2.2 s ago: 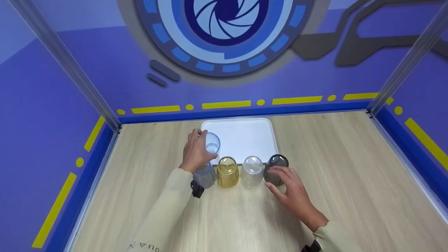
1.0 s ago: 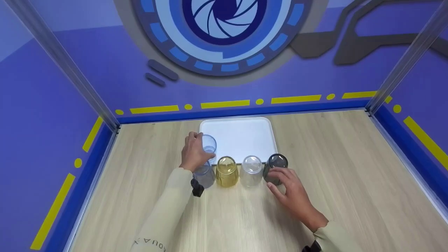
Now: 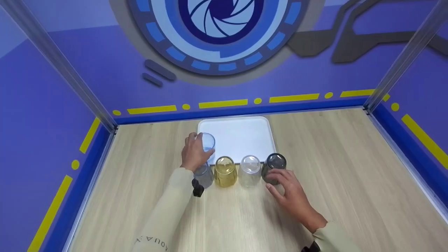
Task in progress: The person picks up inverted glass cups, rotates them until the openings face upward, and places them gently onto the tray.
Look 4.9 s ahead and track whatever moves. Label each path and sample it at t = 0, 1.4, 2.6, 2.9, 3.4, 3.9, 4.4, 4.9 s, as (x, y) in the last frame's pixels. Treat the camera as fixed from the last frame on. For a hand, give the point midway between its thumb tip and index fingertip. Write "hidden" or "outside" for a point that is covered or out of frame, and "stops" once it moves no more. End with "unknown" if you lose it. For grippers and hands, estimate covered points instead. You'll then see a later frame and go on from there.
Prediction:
left hand: (211, 144) (206, 151) (208, 161) (209, 163) (209, 165) stops

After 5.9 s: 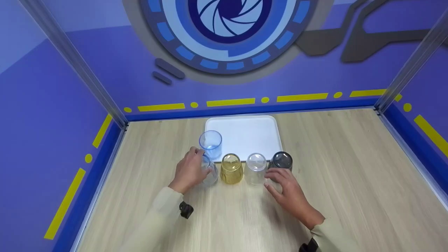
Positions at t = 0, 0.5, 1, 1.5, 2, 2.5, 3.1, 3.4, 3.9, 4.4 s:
gray-blue clear glass cup: (207, 171) (207, 171) (208, 171) (209, 173) (211, 174) (214, 174) (217, 176) (219, 177) (223, 177) (229, 178)
left hand: (211, 162) (211, 162) (211, 164) (212, 165) (214, 166) (216, 167) (218, 168) (220, 167) (223, 167) (226, 165)

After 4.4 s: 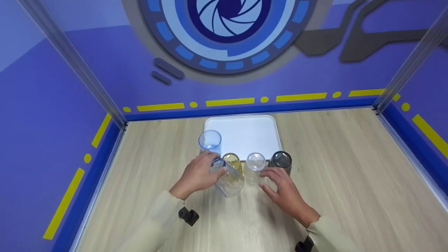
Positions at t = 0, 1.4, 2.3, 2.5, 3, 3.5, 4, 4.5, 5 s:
gray-blue clear glass cup: (228, 177) (237, 178) (240, 180) (241, 180) (242, 181) (243, 182) (245, 181) stops
left hand: (225, 165) (233, 164) (237, 164) (238, 166) (240, 167) (241, 167) (241, 167) (242, 165) (243, 164)

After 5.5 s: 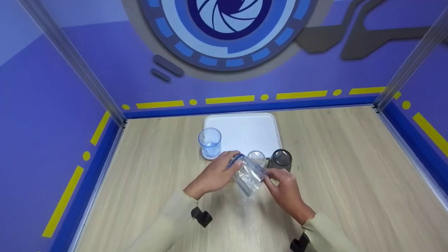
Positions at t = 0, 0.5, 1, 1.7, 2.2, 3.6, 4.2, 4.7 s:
left hand: (243, 159) (244, 158) (248, 164) (250, 170) (251, 170) stops
right hand: (265, 176) (266, 176) (266, 175) (266, 173) (266, 171) (262, 168) (259, 168) (257, 166)

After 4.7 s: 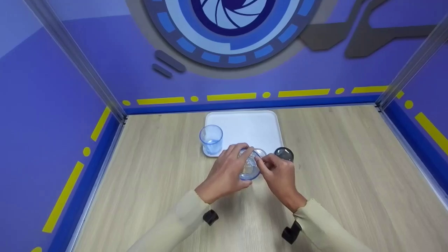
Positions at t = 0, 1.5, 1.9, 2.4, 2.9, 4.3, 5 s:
gray-blue clear glass cup: (247, 165) (242, 150) (242, 144) (241, 138) (241, 134) (238, 126) (236, 126)
left hand: (256, 167) (251, 152) (251, 146) (249, 140) (249, 135) (245, 127) (244, 127)
right hand: (259, 164) (271, 158) (269, 161) (269, 164) (268, 165) (264, 167) (263, 168)

